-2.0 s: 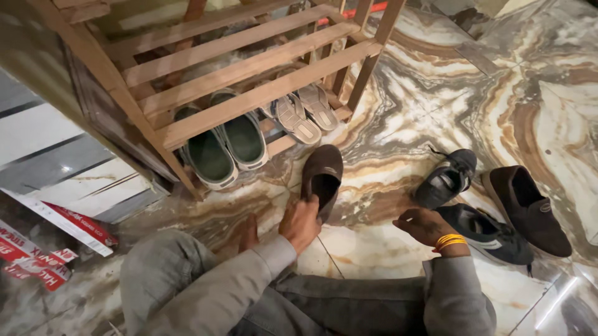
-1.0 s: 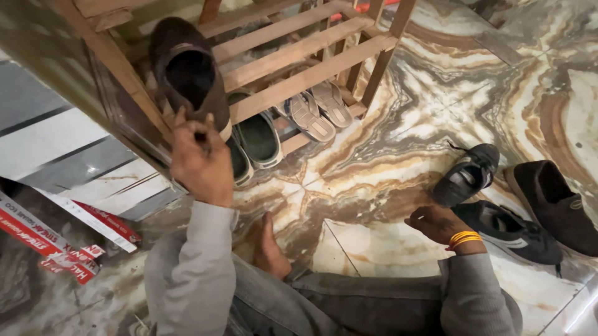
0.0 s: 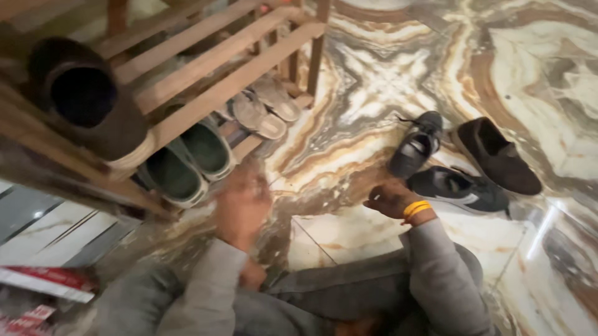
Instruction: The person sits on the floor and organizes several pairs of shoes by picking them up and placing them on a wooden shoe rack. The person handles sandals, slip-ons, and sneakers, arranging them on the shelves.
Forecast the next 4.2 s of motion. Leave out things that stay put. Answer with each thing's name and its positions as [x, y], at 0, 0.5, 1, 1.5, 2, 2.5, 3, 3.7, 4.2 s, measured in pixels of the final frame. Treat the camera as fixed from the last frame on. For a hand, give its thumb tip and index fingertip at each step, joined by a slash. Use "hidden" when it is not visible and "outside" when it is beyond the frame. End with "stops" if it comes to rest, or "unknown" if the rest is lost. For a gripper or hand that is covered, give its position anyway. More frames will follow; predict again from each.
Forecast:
brown slip-on shoe: [497, 155] [497, 155] [477, 135] [473, 137] [407, 94] [322, 193] [320, 191] [331, 139] [137, 62]
left hand: [261, 188]/[251, 171] [297, 244]/[296, 228] [306, 240]/[305, 243] [308, 237]/[307, 241] [307, 238]/[309, 238] [310, 234]/[300, 227] [322, 238]/[295, 210] [310, 192]/[297, 189] [176, 88]/[150, 106]
right hand: [367, 205]/[373, 202] [420, 162]/[421, 163] [455, 130]/[478, 123] [454, 130]/[488, 141] [394, 141]/[403, 127] [336, 225]/[340, 199] [342, 222]/[336, 213] [350, 223]/[354, 224] [345, 226]/[350, 224]

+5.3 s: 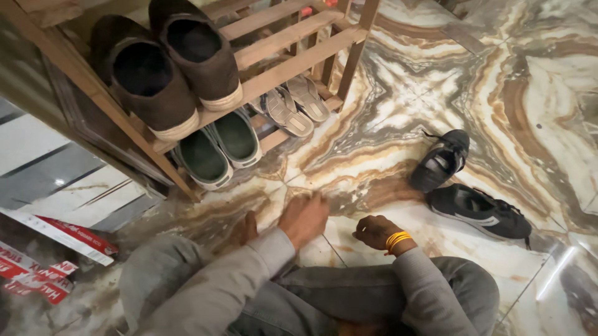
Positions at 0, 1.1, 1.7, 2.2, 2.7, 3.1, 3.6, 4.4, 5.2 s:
black lace-up sneaker: [440, 160] [444, 153] [413, 172] [399, 179] [351, 184] [339, 182] stops
black lace-up sneaker: [479, 212] [479, 212] [479, 212] [479, 212] [479, 212] [483, 205] [449, 203] [309, 171] [314, 203]
left hand: [315, 214]/[317, 201] [310, 244]/[313, 238] [309, 242]/[311, 238] [310, 244]/[311, 240] [311, 245]/[310, 238] [312, 242]/[311, 237] [310, 244]/[309, 239] [331, 272]/[332, 265] [334, 267]/[336, 259]
right hand: [353, 234]/[359, 234] [415, 181]/[436, 169] [394, 192]/[398, 199] [403, 197]/[412, 205] [382, 204]/[378, 198] [442, 182]/[456, 189] [421, 184]/[424, 187] [367, 204]/[350, 185] [379, 205]/[380, 202]

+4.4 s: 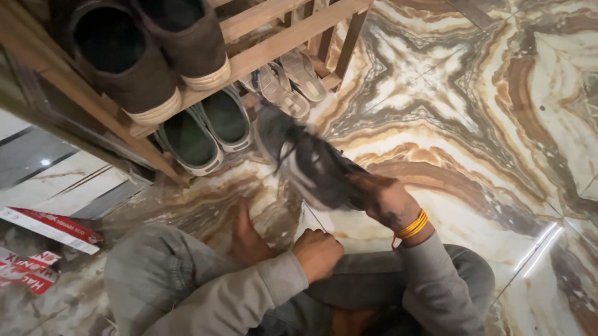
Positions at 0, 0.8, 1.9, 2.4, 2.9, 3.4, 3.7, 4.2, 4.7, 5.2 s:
black lace-up sneaker: [338, 171] [338, 171] [338, 171] [339, 174] [342, 175] [342, 174] [342, 174] [345, 175] [350, 177] [368, 173]
black lace-up sneaker: [306, 161] [310, 192] [313, 189] [309, 187] [305, 181] [304, 178] [304, 178] [304, 169] [305, 170] [319, 171]
left hand: [327, 263]/[328, 257] [330, 258]/[332, 250] [348, 249]/[345, 210] [354, 239]/[333, 227] [329, 234]/[321, 226] [325, 230]/[320, 224] [323, 230]/[320, 225] [314, 220]/[312, 215] [316, 219]/[311, 215] [316, 222]/[315, 220]
right hand: [366, 196]/[349, 176] [378, 195]/[380, 193] [374, 186]/[382, 202] [369, 197]/[374, 212] [366, 196]/[372, 213] [362, 197]/[370, 213] [362, 197]/[369, 213] [364, 200]/[370, 214] [372, 203]/[374, 211] [384, 200]/[389, 205]

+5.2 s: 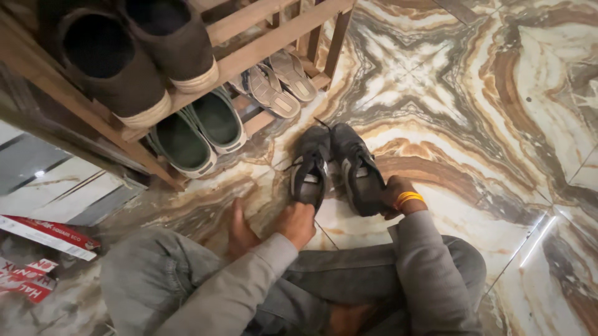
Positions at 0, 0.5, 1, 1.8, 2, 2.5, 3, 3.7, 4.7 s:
black lace-up sneaker: [358, 169] [385, 122] outside outside stops
black lace-up sneaker: [310, 169] [308, 168] [306, 170] [298, 166] [292, 160] [328, 128] [271, 50] outside outside
left hand: [310, 220]/[308, 218] [312, 221]/[316, 220] [315, 218]/[318, 218] [326, 200]/[328, 200] [326, 198]/[327, 198] [304, 179]/[305, 165] [307, 112]/[294, 109] [317, 18]/outside [322, 216]/[318, 200]
right hand: [376, 194]/[381, 199] [436, 135]/[434, 130] outside [398, 175]/[392, 174] [377, 180]/[374, 179] [375, 185]/[374, 186] [368, 192]/[366, 195] [361, 199]/[363, 200] [337, 212]/[339, 211]

